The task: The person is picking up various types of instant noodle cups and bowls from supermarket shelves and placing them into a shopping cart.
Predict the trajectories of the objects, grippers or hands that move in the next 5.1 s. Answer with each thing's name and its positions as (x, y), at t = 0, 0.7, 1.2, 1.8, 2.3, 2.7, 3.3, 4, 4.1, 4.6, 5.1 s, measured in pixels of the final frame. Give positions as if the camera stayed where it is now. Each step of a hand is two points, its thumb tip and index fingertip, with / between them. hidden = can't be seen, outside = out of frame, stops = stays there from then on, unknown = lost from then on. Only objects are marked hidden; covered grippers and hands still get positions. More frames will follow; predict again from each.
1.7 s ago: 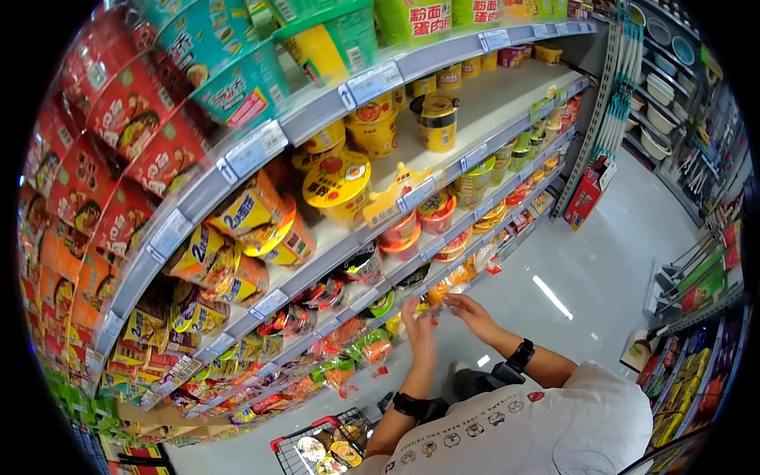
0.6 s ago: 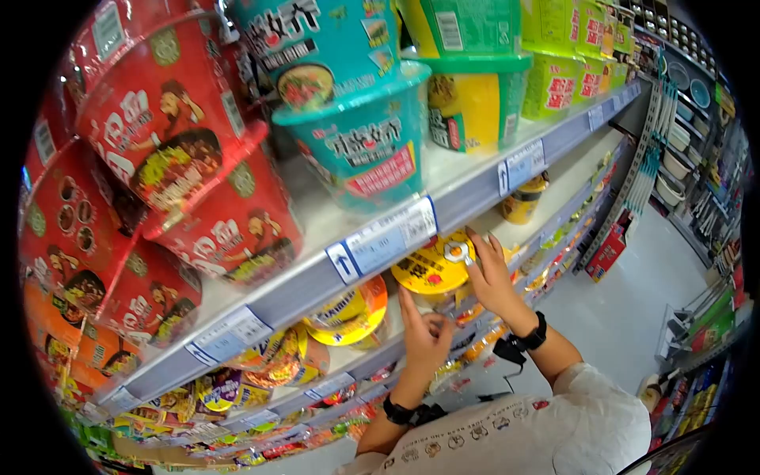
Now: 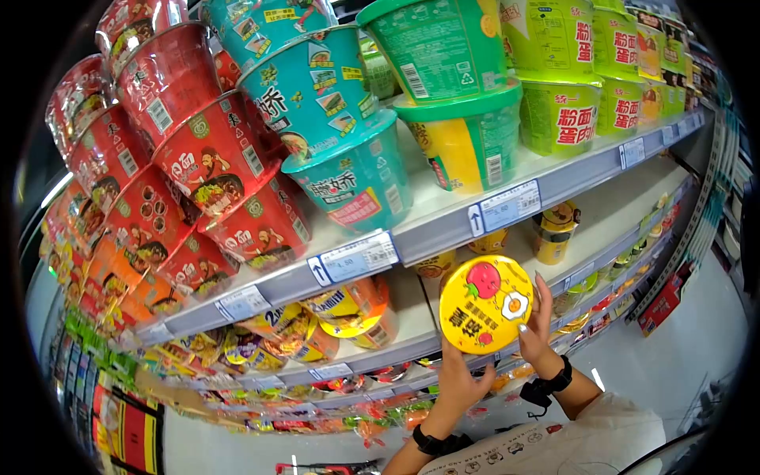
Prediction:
yellow tomato-egg noodle bowl: (486, 305) (409, 451) outside outside outside outside outside outside stops
left hand: (489, 363)/(461, 331) outside outside outside outside outside outside outside outside (536, 473)/(504, 474) (628, 391)/(613, 375)
right hand: (518, 325)/(536, 275) (442, 457)/(429, 429) outside outside outside outside outside outside outside (587, 445)/(578, 435) (652, 370)/(646, 360)

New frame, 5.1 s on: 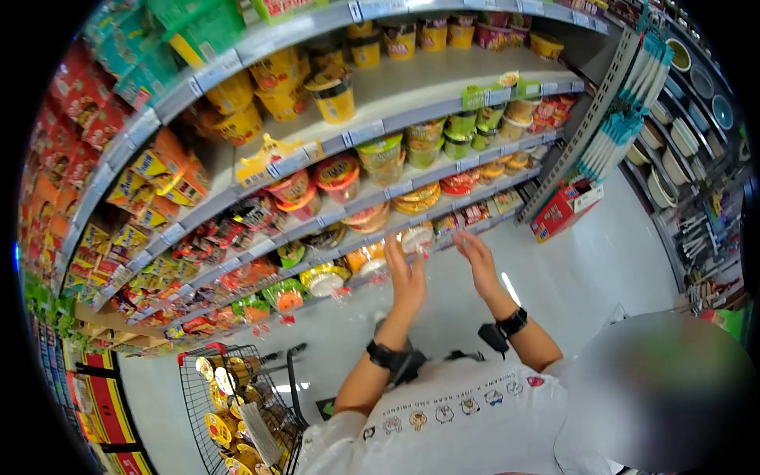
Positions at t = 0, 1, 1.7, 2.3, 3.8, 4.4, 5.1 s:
black and yellow noodle cup: (332, 97) (333, 86) (346, 137) (317, 435) outside outside outside
left hand: (419, 257)/(392, 233) (337, 102)/(305, 92) (368, 161)/(312, 154) (355, 457)/outside outside outside (201, 334)/(196, 330)
right hand: (466, 245)/(459, 233) (355, 73)/(354, 63) (386, 133)/(369, 99) (339, 434)/(296, 414) outside/(229, 470) outside (209, 331)/(196, 317)

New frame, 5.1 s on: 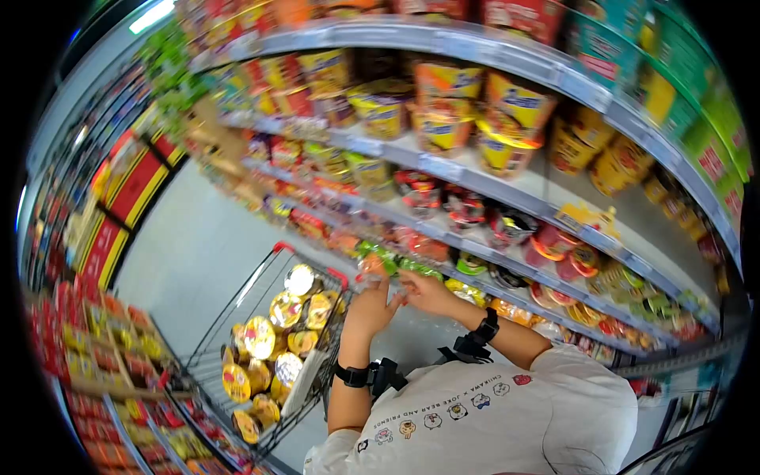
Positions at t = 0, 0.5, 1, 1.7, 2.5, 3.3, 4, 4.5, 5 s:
orange spicy beef noodle bowl: (518, 104) (518, 104) (515, 116) (555, 142) (529, 268) (275, 344) (264, 387) (266, 386) (259, 385)
left hand: (400, 296)/(386, 280) (497, 182)/(493, 149) (502, 154)/(488, 112) (524, 185)/(517, 141) (504, 298)/(485, 263) (250, 356)/(254, 353) (253, 399)/(257, 393) (256, 395)/(258, 389) (244, 433)/(251, 430)
right hand: (407, 297)/(400, 270) (549, 223)/(558, 201) (540, 132)/(557, 116) (575, 173)/(578, 159) (563, 277)/(546, 261) (284, 328)/(280, 328) (254, 377)/(254, 369) (259, 373)/(257, 363) (227, 420)/(226, 408)

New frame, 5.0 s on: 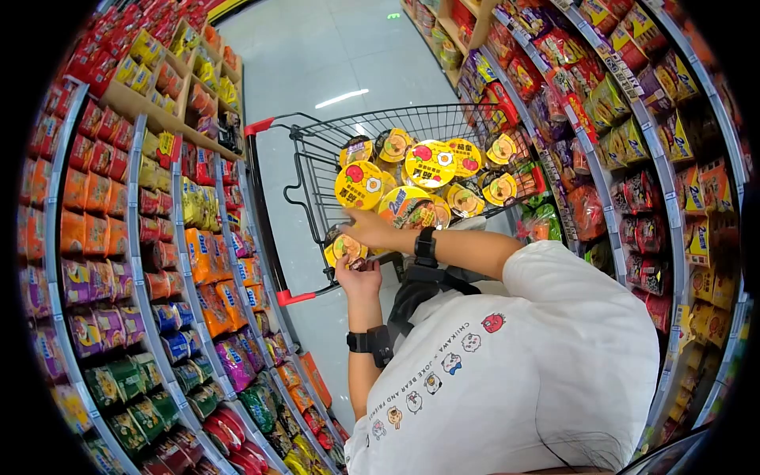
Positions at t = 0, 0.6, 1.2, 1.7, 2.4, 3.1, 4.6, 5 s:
black and yellow noodle cup: (347, 249) (448, 135) (481, 124) (480, 133) (483, 134) (489, 129) hidden hidden
left hand: (345, 253)/(354, 253) (442, 147)/(429, 134) (476, 125)/(469, 126) (480, 131)/(471, 136) (492, 145)/(480, 149) (500, 140)/(477, 136) (649, 377)/(663, 362) (684, 379)/(698, 367)
right hand: (342, 228)/(344, 211) (478, 143)/(478, 119) (496, 115)/(498, 107) (497, 124)/(504, 113) (504, 136)/(509, 133) (508, 137)/(514, 119) (645, 388)/(652, 384) (661, 403)/(668, 401)

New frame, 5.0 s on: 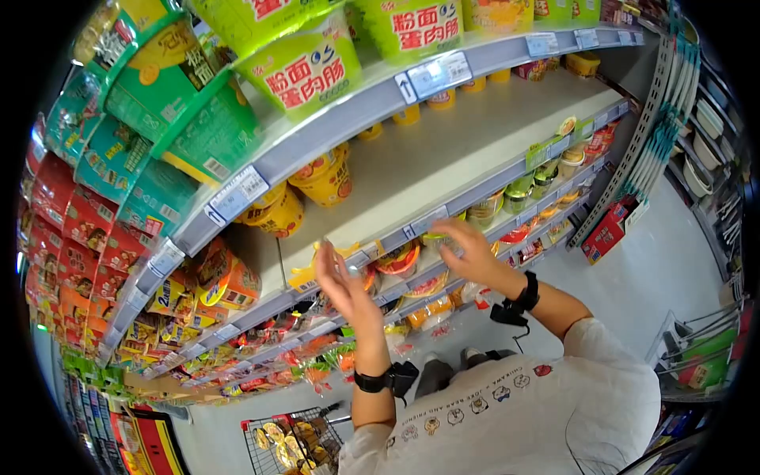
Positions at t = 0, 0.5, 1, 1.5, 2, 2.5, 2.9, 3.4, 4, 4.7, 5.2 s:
yellow tomato-egg noodle bowl: (316, 167) (316, 167) (316, 193) (316, 191) (314, 179) (323, 178) (323, 181) (324, 187) (371, 199) (384, 272) (298, 456)
left hand: (355, 271)/(321, 247) (307, 212)/(293, 196) (313, 201)/(290, 186) (324, 199)/(300, 179) (322, 203)/(286, 182) (323, 202)/(287, 180) (326, 207)/(281, 182) (330, 234)/(284, 206) (372, 258)/(325, 217) (395, 342)/(342, 298) outside/(257, 440)
right hand: (444, 246)/(436, 229) (373, 170)/(363, 160) (346, 154)/(344, 156) (337, 155)/(343, 155) (352, 147)/(359, 143) (352, 143)/(349, 153) (351, 142)/(352, 131) (377, 166)/(367, 149) (430, 202)/(413, 186) (419, 307)/(411, 223) (323, 413)/(309, 419)

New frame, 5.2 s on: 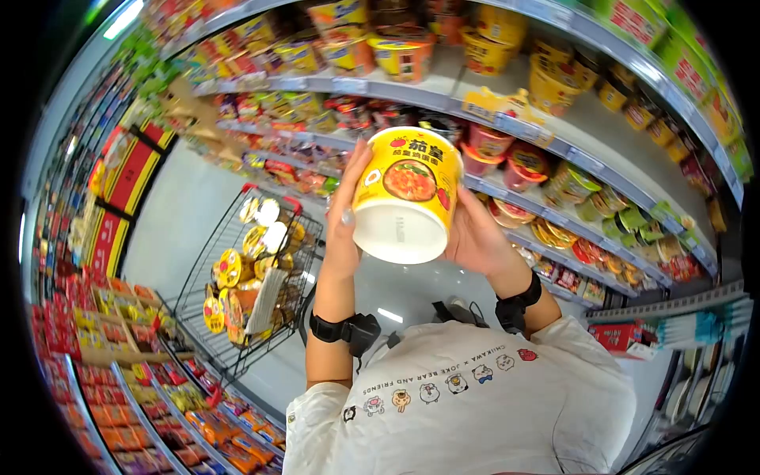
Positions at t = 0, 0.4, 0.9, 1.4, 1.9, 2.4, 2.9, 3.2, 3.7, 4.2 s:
yellow tomato-egg noodle bowl: (406, 192) (308, 217) (334, 196) (339, 218) (354, 191) (351, 217) (353, 223) (360, 226) (374, 226) (398, 203)
left hand: (334, 206)/(366, 147) (242, 221)/(262, 184) (349, 254)/(271, 187) (334, 282)/(297, 183) (295, 213)/(310, 173) (282, 203)/(317, 172) (287, 206)/(318, 176) (290, 204)/(323, 178) (324, 214)/(322, 178) (186, 384)/(254, 350)
right hand: (461, 182)/(420, 183) (355, 227)/(359, 180) (378, 160)/(360, 154) (379, 247)/(357, 164) (363, 241)/(383, 145) (365, 258)/(385, 180) (363, 266)/(389, 185) unknown

